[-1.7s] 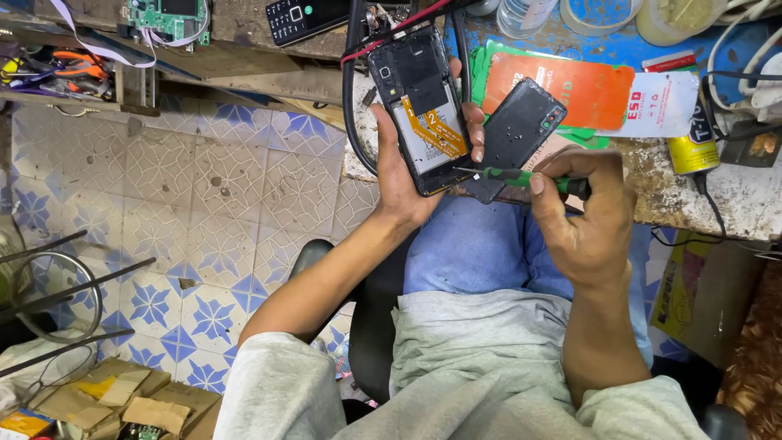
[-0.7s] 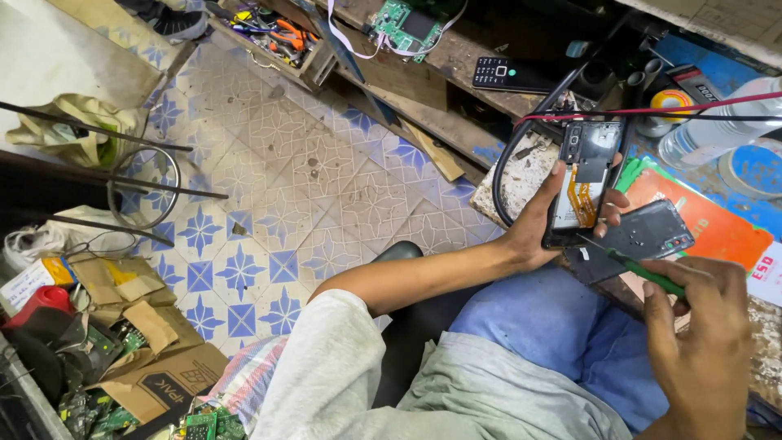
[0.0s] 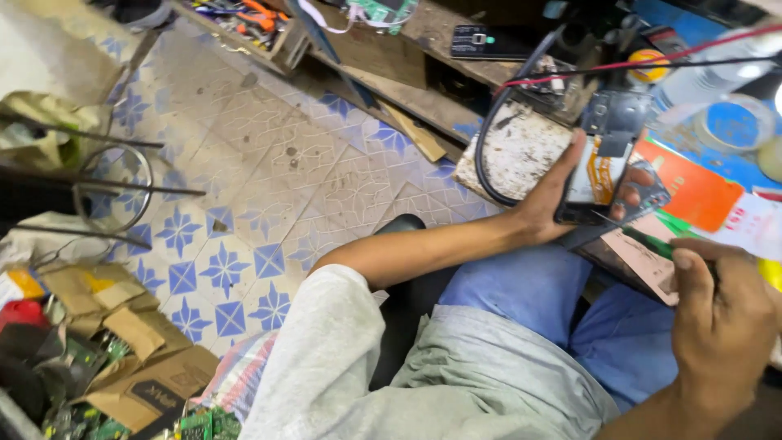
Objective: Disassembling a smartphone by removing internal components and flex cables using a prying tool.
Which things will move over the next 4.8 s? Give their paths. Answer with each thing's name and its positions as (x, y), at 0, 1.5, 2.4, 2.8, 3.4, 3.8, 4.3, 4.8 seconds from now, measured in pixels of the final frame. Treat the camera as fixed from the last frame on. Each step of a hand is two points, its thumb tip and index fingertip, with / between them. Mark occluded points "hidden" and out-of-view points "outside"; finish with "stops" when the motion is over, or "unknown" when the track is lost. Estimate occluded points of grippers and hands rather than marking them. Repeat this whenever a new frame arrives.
opened black smartphone: (602, 159) (609, 199) (609, 170) (607, 166) (606, 164) (600, 155) (591, 150) (593, 150)
green-handled screwdriver: (651, 242) (709, 230) (699, 275) (691, 271) (690, 269) (657, 257) (664, 248) (656, 247)
left hand: (580, 131)/(644, 139) (620, 175)/(646, 188) (585, 143)/(659, 167) (583, 144)/(655, 161) (584, 142)/(654, 159) (582, 142)/(644, 148) (574, 135)/(633, 142) (575, 134)/(636, 143)
right hand: (688, 246)/(679, 248) (725, 250)/(728, 242) (730, 280)/(723, 284) (722, 276)/(719, 279) (721, 273)/(717, 278) (676, 261)/(677, 261) (673, 263)/(668, 241) (674, 257)/(669, 250)

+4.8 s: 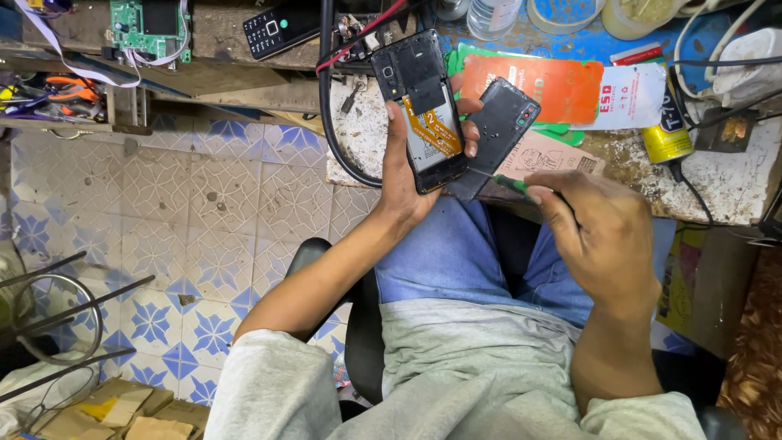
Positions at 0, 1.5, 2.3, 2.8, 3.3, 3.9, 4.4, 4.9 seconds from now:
opened black smartphone: (420, 111) (456, 156) (446, 137) (443, 136) (438, 133) (431, 126) stops
green-handled screwdriver: (518, 186) (539, 158) (519, 216) (515, 212) (510, 214) (499, 215) (498, 211) (502, 204)
left hand: (390, 106)/(460, 82) (468, 144)/(495, 132) (412, 116)/(492, 108) (412, 116)/(490, 106) (407, 118)/(480, 103) (401, 113)/(473, 96) stops
right hand: (536, 191)/(532, 182) (560, 172)/(556, 157) (541, 217)/(545, 215) (535, 213)/(540, 212) (528, 217)/(531, 219) (517, 219)/(515, 205) (505, 229)/(513, 209) (523, 214)/(522, 205)

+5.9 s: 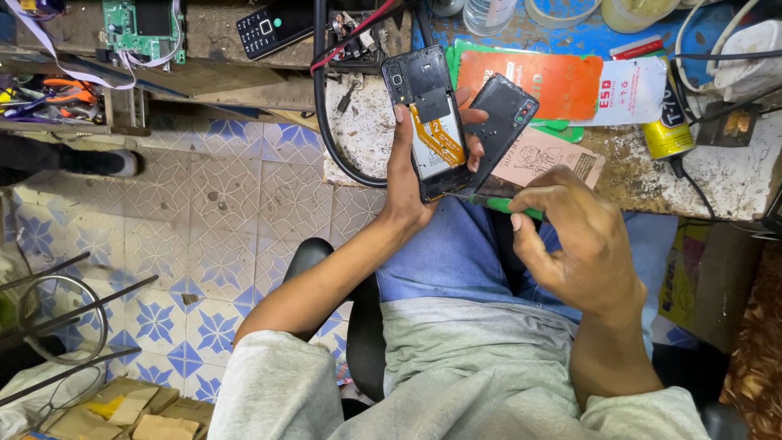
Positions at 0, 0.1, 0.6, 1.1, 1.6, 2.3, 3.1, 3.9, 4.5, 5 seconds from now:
opened black smartphone: (428, 123) (427, 123) (427, 123) (424, 122) (425, 122) (419, 120) (428, 127) (396, 124) (389, 119) (385, 117)
green-handled screwdriver: (499, 203) (499, 203) (499, 202) (495, 206) (498, 201) (470, 197) (466, 192) (501, 145) (500, 209) (465, 203)
left hand: (399, 109)/(469, 90) (399, 108)/(469, 90) (400, 111)/(468, 89) (398, 110)/(466, 90) (399, 110)/(466, 89) (390, 118)/(452, 84) (411, 136)/(459, 88) (377, 128)/(422, 82) (355, 121)/(427, 78) (347, 117)/(420, 77)
right hand: (518, 211)/(519, 206) (518, 211)/(519, 206) (514, 211)/(513, 195) (507, 216)/(515, 199) (522, 213)/(519, 205) (450, 195)/(453, 181) (450, 198)/(451, 190) (501, 155)/(488, 141) (512, 209)/(508, 193) (464, 202)/(482, 193)

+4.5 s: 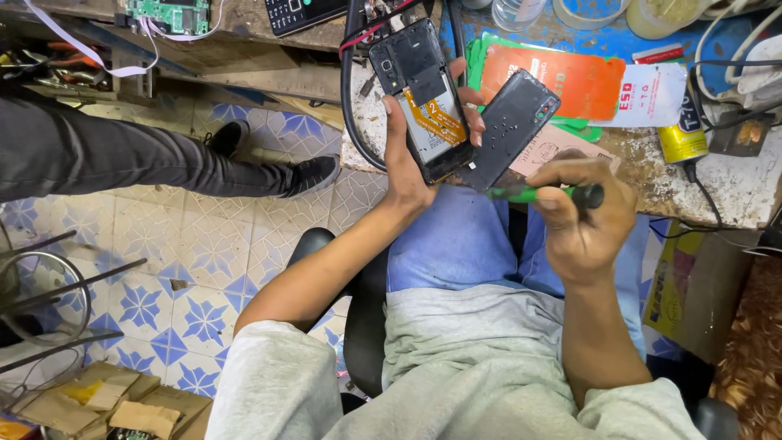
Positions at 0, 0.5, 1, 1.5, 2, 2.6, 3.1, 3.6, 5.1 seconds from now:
opened black smartphone: (422, 101) (417, 100) (416, 99) (415, 98) (416, 100) (418, 99) (419, 99) (421, 100) (474, 142)
green-handled screwdriver: (532, 194) (495, 188) (497, 184) (482, 199) (487, 191) (483, 194) (485, 194) (487, 191) (577, 138)
left hand: (388, 101)/(462, 63) (380, 96)/(454, 62) (380, 97)/(454, 62) (379, 96)/(452, 62) (384, 99)/(451, 63) (386, 95)/(452, 65) (387, 94)/(454, 64) (389, 96)/(455, 66) (472, 121)/(516, 116)
right hand: (547, 192)/(538, 180) (494, 187)/(512, 180) (498, 180)/(513, 175) (479, 216)/(489, 203) (491, 198)/(496, 184) (496, 205)/(481, 186) (499, 204)/(485, 182) (500, 193)/(497, 179) (604, 156)/(595, 139)

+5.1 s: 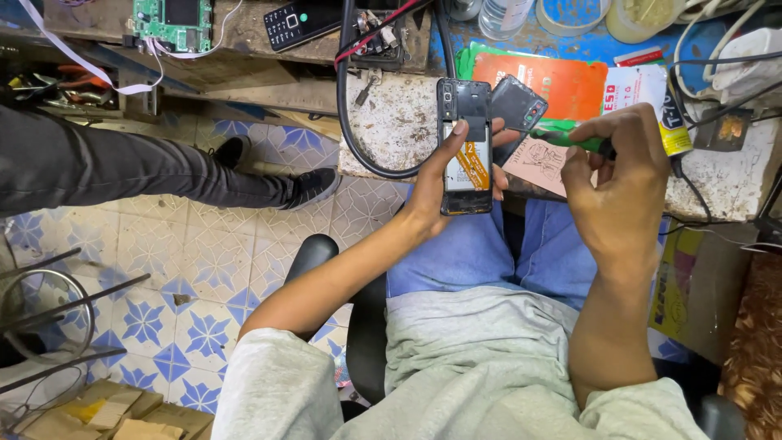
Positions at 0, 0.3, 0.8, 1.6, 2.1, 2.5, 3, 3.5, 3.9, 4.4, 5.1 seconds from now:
opened black smartphone: (464, 147) (460, 137) (436, 128) (424, 121) (427, 124) (459, 126) (485, 144) (484, 144) (441, 115) (443, 114) (494, 153)
green-handled screwdriver: (562, 139) (580, 102) (550, 89) stops
left hand: (461, 126)/(504, 121) (420, 110)/(503, 106) (427, 117)/(449, 90) (425, 115)/(410, 110) (463, 125)/(412, 92) (492, 146)/(422, 77) (509, 169)/(459, 83) (497, 161)/(493, 104) (428, 115)/(458, 74) (430, 112)/(481, 118) (514, 170)/(489, 99)
right hand: (587, 154)/(578, 139) (593, 121)/(581, 102) (533, 137)/(531, 122) (472, 168)/(458, 153) (481, 169)/(469, 158) (497, 158)/(488, 148) (519, 141)/(510, 134) (506, 140)/(500, 129) (539, 128)/(526, 120) (558, 123)/(545, 117) (530, 139)/(531, 121)

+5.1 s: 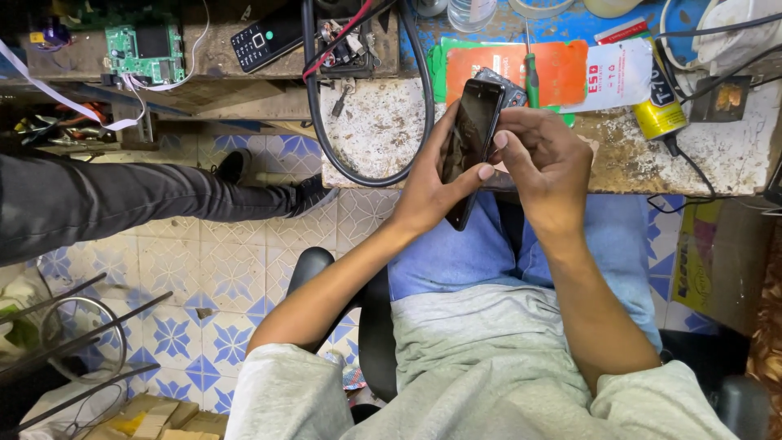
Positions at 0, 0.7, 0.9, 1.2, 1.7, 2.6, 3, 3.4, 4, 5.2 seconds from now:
opened black smartphone: (470, 152) (467, 146) (466, 145) (463, 143) (461, 142) (472, 141) (472, 144) (420, 123) (393, 119) (384, 121)
left hand: (491, 167)/(462, 95) (499, 171)/(442, 87) (498, 168)/(438, 86) (497, 167)/(434, 84) (495, 169)/(427, 84) (498, 172)/(448, 80) (498, 172)/(448, 82) (441, 135)/(379, 82) (419, 127)/(348, 90) (365, 127)/(422, 100)
right hand: (504, 134)/(504, 114) (507, 129)/(509, 115) (505, 132)/(504, 119) (499, 128)/(500, 115) (501, 129)/(502, 115) (523, 112)/(519, 88) (528, 109)/(520, 87) (461, 179)/(446, 169) (447, 179)/(435, 155) (442, 174)/(429, 146)

